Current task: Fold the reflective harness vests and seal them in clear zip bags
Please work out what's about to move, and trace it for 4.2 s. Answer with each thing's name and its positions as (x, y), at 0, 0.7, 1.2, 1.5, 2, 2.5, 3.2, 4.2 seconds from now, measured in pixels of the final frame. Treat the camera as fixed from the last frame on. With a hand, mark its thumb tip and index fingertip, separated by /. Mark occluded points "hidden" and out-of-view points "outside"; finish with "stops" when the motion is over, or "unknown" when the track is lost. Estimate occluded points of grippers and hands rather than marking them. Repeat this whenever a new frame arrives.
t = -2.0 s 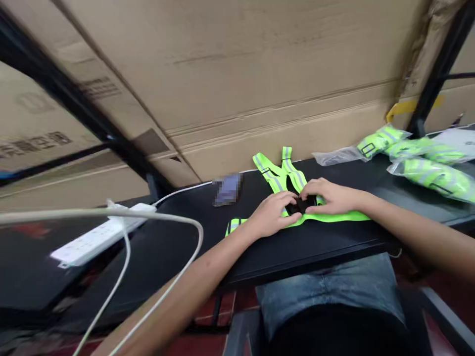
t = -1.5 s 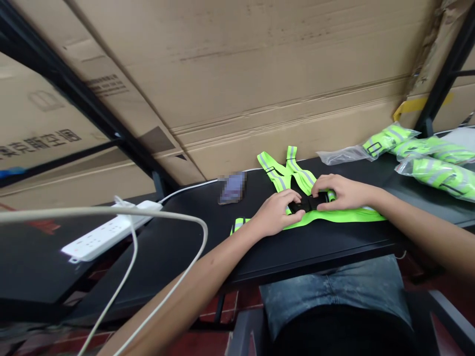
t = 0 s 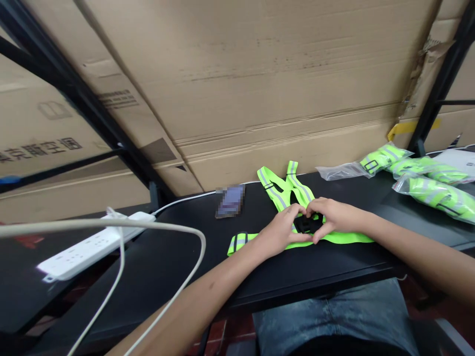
left hand: (315, 238)/(308, 217) (297, 242)/(287, 228) (298, 237)/(291, 230) (299, 235)/(293, 229) (300, 238)/(292, 227) (293, 235)/(293, 220) (294, 240)/(294, 235) (278, 200)/(273, 192)
right hand: (312, 244)/(308, 220) (335, 228)/(330, 211) (326, 231)/(324, 220) (323, 228)/(322, 218) (319, 231)/(316, 217) (318, 206)/(318, 206) (315, 210)/(311, 205) (302, 203)/(293, 190)

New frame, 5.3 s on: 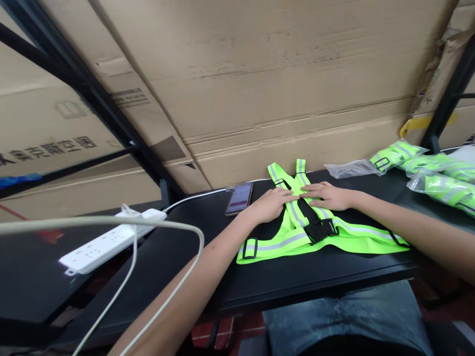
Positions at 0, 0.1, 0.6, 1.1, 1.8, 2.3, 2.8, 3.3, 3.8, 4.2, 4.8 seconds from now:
neon green reflective harness vest: (307, 217) (308, 216) (311, 217) (312, 216) (316, 216) (317, 215) (318, 218) (315, 215) (316, 218) (317, 217) (315, 214)
left hand: (281, 202)/(299, 198) (285, 201)/(298, 200) (290, 195)/(307, 190) (290, 196)/(312, 193) (292, 198)/(312, 191) (297, 196)/(311, 191) (307, 200)/(317, 199) (295, 196)/(308, 191) (295, 202)/(304, 191) (298, 199)/(307, 198) (304, 202)/(299, 190)
right hand: (310, 204)/(298, 197) (310, 203)/(299, 193) (313, 202)/(306, 196) (321, 193)/(318, 189) (323, 181)/(326, 182) (319, 195)/(313, 190) (325, 205)/(315, 202) (322, 213)/(313, 208) (324, 216)/(314, 203) (325, 211)/(317, 200) (316, 208)/(312, 190)

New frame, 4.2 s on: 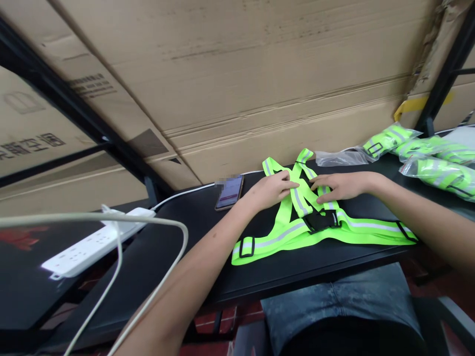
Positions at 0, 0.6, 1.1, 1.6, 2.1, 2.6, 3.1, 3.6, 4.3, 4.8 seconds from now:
neon green reflective harness vest: (309, 209) (307, 206) (313, 206) (309, 210) (308, 213) (308, 212) (294, 216) (294, 221) (294, 217) (292, 215)
left hand: (289, 191)/(298, 189) (294, 194)/(291, 182) (248, 269)/(255, 243) (247, 256)/(250, 241) (239, 264)/(243, 253) (324, 280)/(322, 235) (323, 273)/(327, 246) (317, 275)/(320, 263) (320, 271)/(317, 237) (258, 269)/(250, 242)
right hand: (316, 202)/(309, 191) (307, 199)/(304, 181) (398, 250)/(370, 216) (406, 229)/(392, 217) (401, 227)/(388, 213) (394, 194)/(382, 180) (295, 233)/(295, 211) (322, 241)/(310, 233) (327, 236)/(313, 236) (326, 231)/(312, 233)

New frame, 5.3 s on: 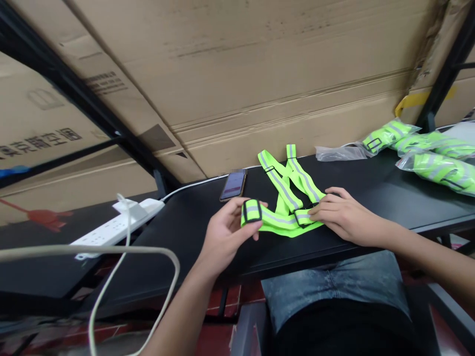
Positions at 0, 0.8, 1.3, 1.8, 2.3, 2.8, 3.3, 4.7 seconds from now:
neon green reflective harness vest: (289, 200) (301, 194) (302, 193) (302, 199) (299, 202) (297, 203) (296, 201) (291, 198)
left hand: (263, 220)/(257, 208) (319, 208)/(318, 188) (325, 218)/(332, 207) (309, 231)/(315, 211) (301, 240)/(303, 222) (307, 244)/(304, 230) (307, 240)/(304, 228) (288, 211)/(292, 215)
right hand: (322, 219)/(309, 222) (340, 223)/(332, 215) (331, 220)/(318, 201) (336, 231)/(322, 214) (327, 232)/(325, 221) (327, 230)/(329, 229) (323, 235)/(319, 222) (303, 204)/(303, 206)

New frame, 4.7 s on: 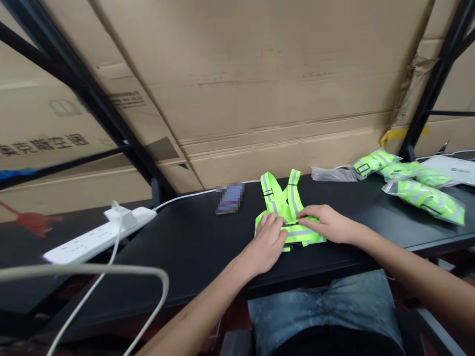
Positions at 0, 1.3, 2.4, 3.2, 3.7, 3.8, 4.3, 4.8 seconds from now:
neon green reflective harness vest: (288, 216) (298, 219) (297, 217) (302, 208) (303, 208) (302, 208) (298, 204) (303, 211)
left hand: (285, 229)/(288, 233) (297, 251)/(293, 236) (296, 249)/(295, 228) (294, 205)/(292, 202) (306, 237)/(299, 214) (306, 237)/(298, 218) (296, 224)/(294, 205) (301, 206)/(295, 213)
right hand: (299, 222)/(299, 225) (296, 219)/(302, 224) (315, 244)/(312, 238) (308, 211)/(304, 212) (309, 232)/(307, 217) (309, 233)/(306, 217) (310, 217)/(303, 209) (310, 202)/(310, 208)

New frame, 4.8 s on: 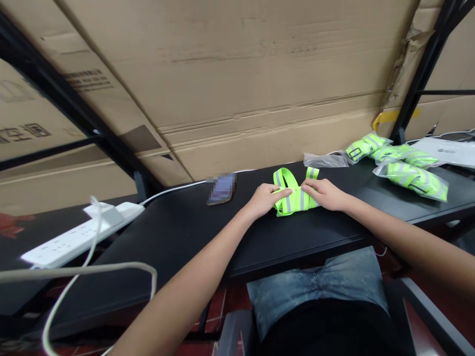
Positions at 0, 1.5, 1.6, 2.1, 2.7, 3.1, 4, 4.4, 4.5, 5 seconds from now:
neon green reflective harness vest: (295, 196) (295, 197) (295, 195) (296, 193) (294, 190) (294, 191) (296, 189) (297, 187) (298, 188) (304, 187)
left hand: (293, 191)/(287, 198) (292, 187)/(284, 195) (292, 187)/(287, 193) (295, 181)/(287, 185) (291, 204)/(289, 192) (292, 204)/(291, 195) (293, 176)/(283, 190) (296, 180)/(288, 186) (301, 188)/(289, 187) (313, 197)/(297, 183)
right hand: (302, 187)/(302, 193) (299, 184)/(299, 187) (300, 185)/(301, 187) (299, 206)/(300, 195) (299, 196)/(302, 192) (300, 185)/(302, 189) (298, 170)/(304, 179) (295, 174)/(299, 178) (295, 174)/(300, 178) (297, 162)/(298, 178)

